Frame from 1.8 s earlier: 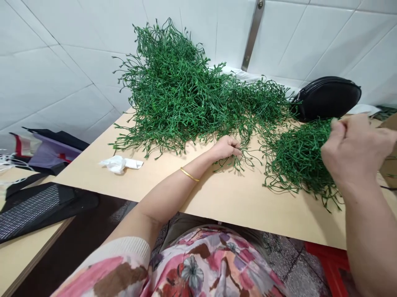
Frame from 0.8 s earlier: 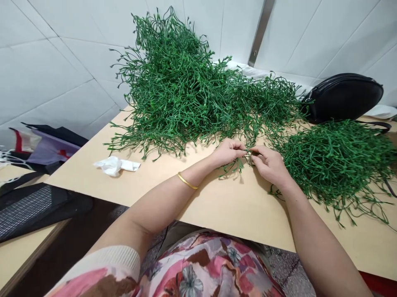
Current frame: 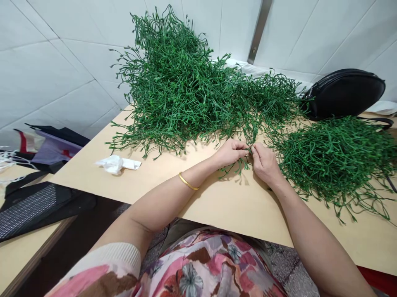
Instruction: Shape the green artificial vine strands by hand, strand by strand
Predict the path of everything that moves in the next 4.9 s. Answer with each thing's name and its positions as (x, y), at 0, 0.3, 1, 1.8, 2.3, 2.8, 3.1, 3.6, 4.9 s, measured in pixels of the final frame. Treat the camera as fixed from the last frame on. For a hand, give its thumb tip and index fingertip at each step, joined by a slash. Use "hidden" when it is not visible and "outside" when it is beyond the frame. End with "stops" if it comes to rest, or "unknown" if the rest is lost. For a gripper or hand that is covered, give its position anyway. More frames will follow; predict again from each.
small bunch of green artificial vine strands: (241, 163) (242, 165) (243, 162) (242, 165) (245, 171) (235, 150) (234, 150) (237, 150) (241, 154)
single green artificial vine strand: hidden hidden hidden hidden (271, 185) (241, 184) (245, 186) (296, 171) hidden
left hand: (251, 154)/(251, 157) (252, 156)/(252, 159) (250, 152)/(243, 155) (247, 154)/(250, 158) (259, 162)/(258, 164) (242, 130)/(241, 137) (242, 132)/(237, 138) (243, 133)/(236, 139) (250, 141)/(241, 148)
right hand: (252, 149)/(253, 156) (252, 150)/(255, 158) (261, 146)/(256, 145) (250, 152)/(247, 147) (265, 138)/(262, 151) (245, 183)/(248, 181) (257, 184)/(251, 184) (305, 164)/(297, 161) (304, 157)/(317, 135)

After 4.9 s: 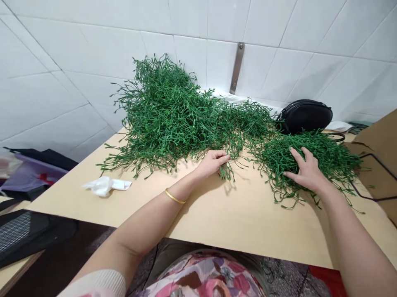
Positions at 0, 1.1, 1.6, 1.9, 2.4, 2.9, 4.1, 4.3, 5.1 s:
left hand: (233, 157)/(226, 164) (241, 160)/(235, 166) (234, 161)/(232, 163) (233, 161)/(233, 161) (233, 159)/(227, 161) (236, 165)/(231, 168) (236, 165)/(230, 165) (234, 167)/(230, 167) (237, 163)/(237, 164)
right hand: (282, 169)/(289, 149) (242, 163)/(240, 157) (240, 162)/(234, 161) (240, 163)/(238, 167) (245, 157)/(243, 161) (243, 161)/(239, 163) (236, 163)/(235, 168) (234, 164)/(232, 166) (236, 163)/(236, 167)

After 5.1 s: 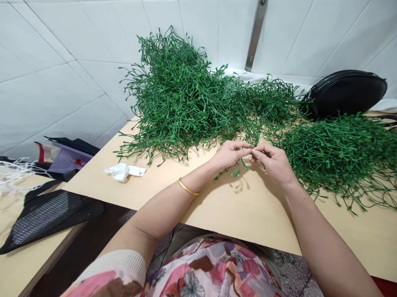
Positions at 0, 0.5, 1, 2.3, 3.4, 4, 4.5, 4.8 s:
small bunch of green artificial vine strands: (239, 165) (246, 169) (250, 178) (229, 159) (261, 190) (247, 163) (264, 156) (276, 160)
left hand: (254, 151)/(254, 152) (252, 150)/(244, 157) (260, 154)/(248, 161) (240, 140)/(232, 148) (270, 175)/(261, 179) (248, 142)/(242, 152) (250, 141)/(245, 150) (252, 142)/(243, 150)
right hand: (252, 151)/(252, 155) (251, 148)/(252, 154) (274, 137)/(274, 145) (243, 170)/(251, 180) (263, 131)/(259, 130) (251, 153)/(249, 155) (266, 152)/(265, 150) (271, 151)/(270, 148)

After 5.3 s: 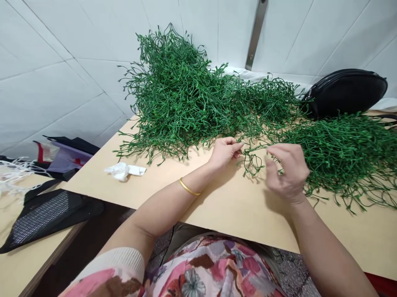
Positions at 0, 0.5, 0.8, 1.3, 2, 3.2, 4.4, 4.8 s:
small bunch of green artificial vine strands: (252, 161) (249, 163) (253, 161) (241, 152) (258, 158) (247, 157) (244, 160) (245, 157)
left hand: (247, 143)/(239, 149) (247, 139)/(243, 143) (258, 152)/(256, 152) (243, 137)/(235, 142) (259, 156)/(257, 153) (253, 142)/(246, 146) (252, 152)/(252, 148) (248, 153)/(251, 144)
right hand: (263, 159)/(262, 150) (252, 158)/(257, 165) (258, 153)/(256, 155) (268, 150)/(266, 158) (265, 145)/(264, 154) (259, 154)/(257, 151) (255, 157)/(251, 153) (254, 159)/(251, 154)

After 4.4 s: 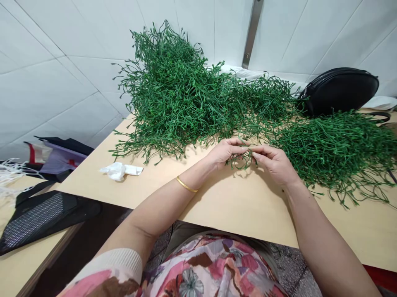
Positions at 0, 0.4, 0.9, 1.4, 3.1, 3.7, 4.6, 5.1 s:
small bunch of green artificial vine strands: (241, 158) (242, 155) (243, 155) (244, 160) (245, 160) (243, 165) (241, 161) (245, 166)
left hand: (249, 150)/(248, 146) (245, 151)/(247, 143) (246, 156)/(249, 159) (254, 150)/(246, 160) (253, 145)/(243, 157) (253, 149)/(250, 158) (250, 156)/(246, 163) (259, 157)/(256, 163)
right hand: (252, 155)/(248, 151) (251, 157)/(248, 152) (253, 153)/(250, 157) (253, 149)/(257, 160) (248, 136)/(251, 148) (335, 116)/(333, 115) (254, 156)/(251, 161) (269, 151)/(266, 166)

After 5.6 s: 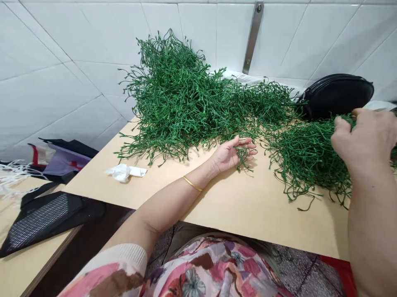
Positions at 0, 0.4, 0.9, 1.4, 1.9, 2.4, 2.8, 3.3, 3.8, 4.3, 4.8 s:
small bunch of green artificial vine strands: (243, 157) (241, 155) (244, 156) (256, 159) (255, 160) (253, 156) (248, 162) (246, 162) (246, 164) stops
left hand: (239, 137)/(252, 140) (234, 133)/(250, 135) (238, 134)/(254, 143) (257, 156)/(251, 161) (259, 154)/(254, 158) (252, 151)/(249, 145) (249, 156)/(248, 151) (251, 154)/(247, 154) (251, 156)/(248, 158) (250, 154)/(246, 152) (251, 160)/(249, 158)
right hand: (329, 122)/(320, 118) (271, 148)/(268, 154) (245, 156)/(249, 160) (259, 152)/(264, 152) (257, 152)/(261, 153) (255, 152)/(257, 154) (257, 153)/(259, 156) (266, 150)/(265, 147) (258, 153)/(257, 151) (257, 153)/(249, 155) (252, 154)/(252, 162)

